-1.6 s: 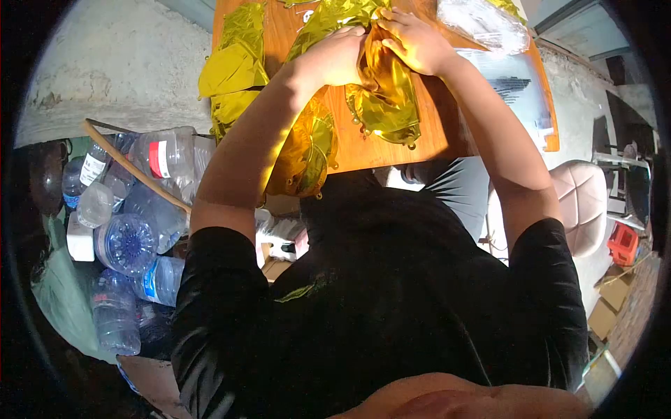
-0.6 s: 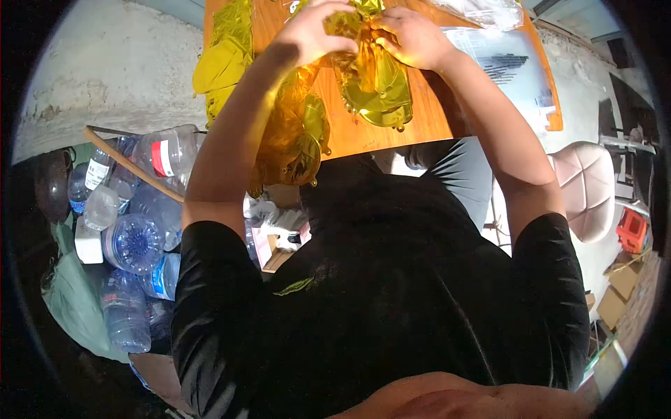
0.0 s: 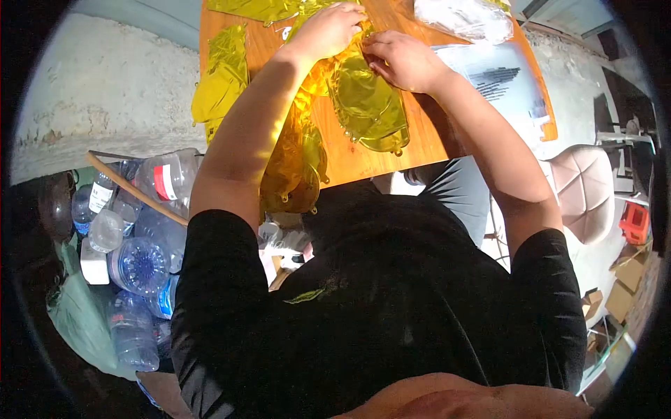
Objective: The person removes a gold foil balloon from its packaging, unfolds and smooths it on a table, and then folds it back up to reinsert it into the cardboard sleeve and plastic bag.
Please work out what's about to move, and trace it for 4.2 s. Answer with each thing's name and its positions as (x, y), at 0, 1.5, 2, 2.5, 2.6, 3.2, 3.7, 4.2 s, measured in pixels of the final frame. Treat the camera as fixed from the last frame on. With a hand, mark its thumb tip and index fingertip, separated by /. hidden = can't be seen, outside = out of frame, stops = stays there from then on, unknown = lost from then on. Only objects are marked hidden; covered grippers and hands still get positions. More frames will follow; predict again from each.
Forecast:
gold foil balloon: (354, 65) (355, 71) (353, 67) (331, 67) (332, 67) (333, 67) (334, 70) (362, 87)
left hand: (359, 27)/(366, 16) (363, 15)/(365, 9) (328, 1)/outside (284, 71)/(264, 68) (288, 72)/(269, 72) (289, 72)/(272, 70) (277, 79)/(269, 85) (347, 41)/(339, 52)
right hand: (375, 62)/(372, 52) (388, 65)/(381, 53) (393, 72)/(389, 65) stops

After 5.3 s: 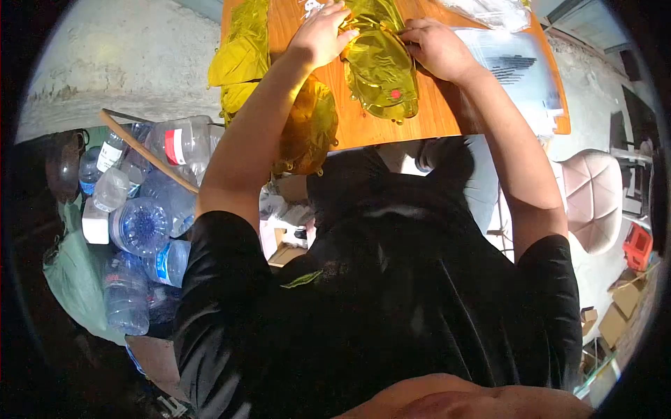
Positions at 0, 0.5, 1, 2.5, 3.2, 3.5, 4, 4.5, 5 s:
gold foil balloon: (377, 50) (377, 50) (384, 49) (378, 37) (380, 33) (372, 23) (371, 24) (372, 30) (372, 29)
left hand: (354, 30)/(345, 9) (348, 33)/(343, 19) (371, 63)/(366, 45) (373, 72)/(371, 53) (379, 68)/(380, 46) (388, 71)/(387, 50) (383, 83)/(387, 65) (383, 102)/(387, 80) (398, 97)/(390, 60)
right hand: (412, 46)/(405, 38) (414, 46)/(405, 37) (412, 37)/(401, 28) outside (396, 19)/(398, 17) outside outside outside unknown

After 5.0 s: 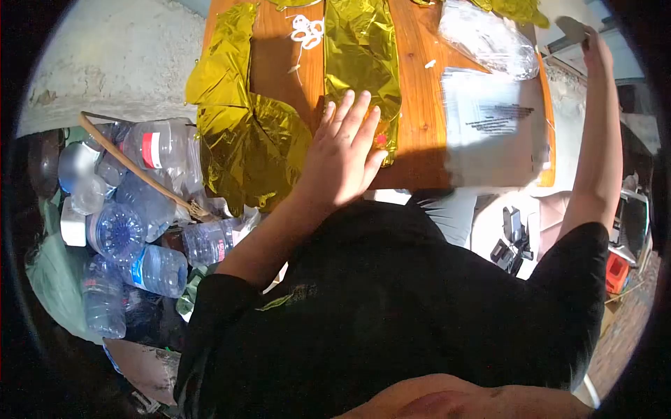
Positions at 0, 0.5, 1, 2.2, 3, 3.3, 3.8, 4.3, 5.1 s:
gold foil balloon: (362, 63) (365, 112) (365, 112) (357, 116) (363, 65) (366, 58) (370, 61) (362, 63) (360, 56)
white cardboard card: hidden (371, 57) (365, 63) (371, 72) (305, 82) (306, 82) (308, 83) hidden hidden
left hand: (379, 152)/(376, 112) (332, 157)/(333, 136) (324, 79)/(344, 67) (336, 76)/(343, 68) (321, 41)/(334, 39) (336, 80)/(319, 63) (332, 78)/(323, 59) (341, 76)/(322, 66) (338, 77)/(330, 57)
right hand: (581, 19)/(578, 22) (435, 20)/(436, 23) (385, 43)/(404, 37) (391, 170)/(373, 138) (377, 35)/(370, 29) (375, 27)/(370, 24) (384, 99)/(402, 27) (385, 85)/(383, 32) (406, 64)/(401, 47)

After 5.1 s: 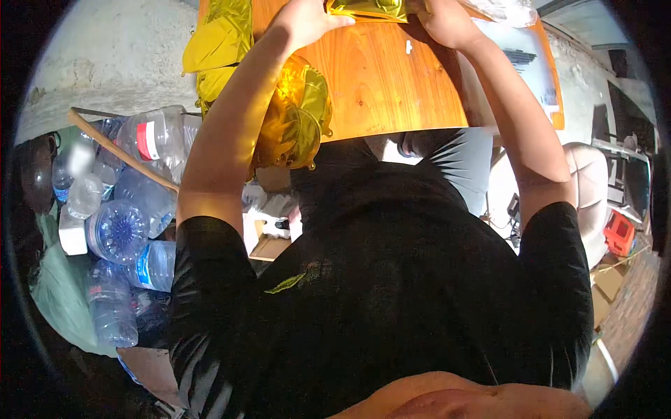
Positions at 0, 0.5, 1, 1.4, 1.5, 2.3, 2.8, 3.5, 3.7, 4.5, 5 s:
gold foil balloon: (367, 8) (366, 5) outside outside outside outside outside outside outside (366, 4) (375, 42)
white cardboard card: hidden hidden outside outside outside outside outside outside outside outside (419, 32)
left hand: (354, 17)/(343, 2) (355, 10)/outside (339, 3)/outside outside outside (390, 37)/outside (387, 41)/(364, 11) (386, 27)/outside (373, 13)/outside (345, 29)/(328, 12) (346, 74)/(335, 55)
right hand: (418, 7)/outside (405, 14)/(413, 10) (400, 8)/(407, 5) (399, 6)/outside (398, 7)/(405, 1) (401, 24)/(398, 15) outside outside (391, 6)/outside (408, 32)/(419, 23) (425, 90)/(420, 77)

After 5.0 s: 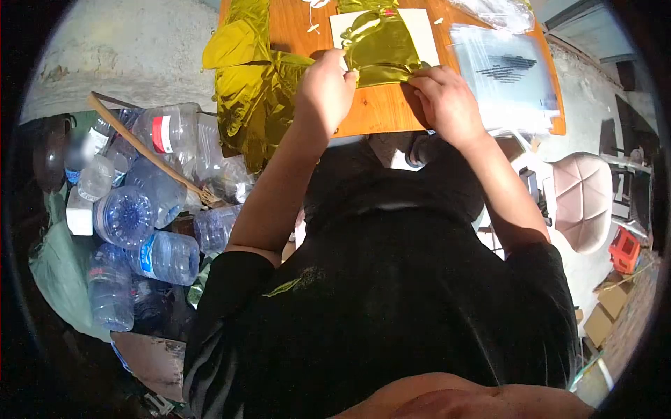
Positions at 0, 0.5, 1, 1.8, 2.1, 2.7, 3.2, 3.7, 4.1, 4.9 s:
gold foil balloon: (380, 47) (380, 41) (386, 45) (382, 40) (367, 17) (366, 11) (366, 11) (362, 11) (365, 13) (381, 53)
white cardboard card: (417, 36) (419, 34) (424, 51) (395, 64) (384, 70) (385, 65) (400, 62) (399, 64) (401, 64) (411, 81)
left hand: (351, 75)/(342, 57) (400, 98)/(382, 61) (400, 98)/(380, 61) (400, 99)/(382, 61) (399, 106)/(381, 83) (335, 62)/(312, 35) (400, 78)/(389, 47) (401, 81)/(390, 48) (401, 81)/(389, 49) (406, 98)/(391, 99)
right hand: (423, 90)/(419, 77) (419, 78)/(415, 67) (398, 12)/(405, 5) outside (393, 28)/(402, 27) (394, 34)/(408, 26) (400, 16)/(411, 8) (393, 28)/(404, 18) (392, 23)/(392, 6) (415, 49)/(402, 41)

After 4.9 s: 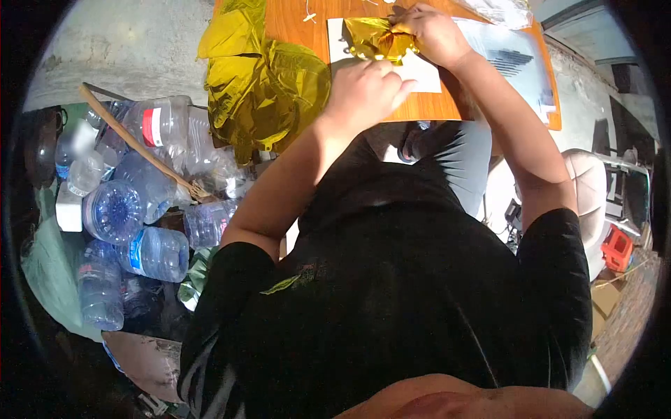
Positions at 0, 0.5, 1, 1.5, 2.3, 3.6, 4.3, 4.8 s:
gold foil balloon: (380, 40) (390, 47) (385, 48) (384, 49) (386, 60) (378, 59) (381, 58) (382, 48)
white cardboard card: (409, 69) (403, 81) (403, 81) (402, 84) (519, 91) (487, 82) stops
left hand: (403, 86)/(388, 87) (364, 46)/(372, 26) (353, 42)/(358, 26) (360, 37)/(366, 26) (363, 41)/(379, 32) (369, 79)/(369, 66) (371, 82)/(376, 62) (365, 75)/(368, 61)
right hand: (412, 39)/(400, 30) (424, 43)/(411, 34) (406, 47)/(405, 40) (408, 53)/(408, 42) (546, 143)/(546, 147) (390, 76)/(383, 64) (379, 85)/(384, 71) (379, 83)/(385, 71)

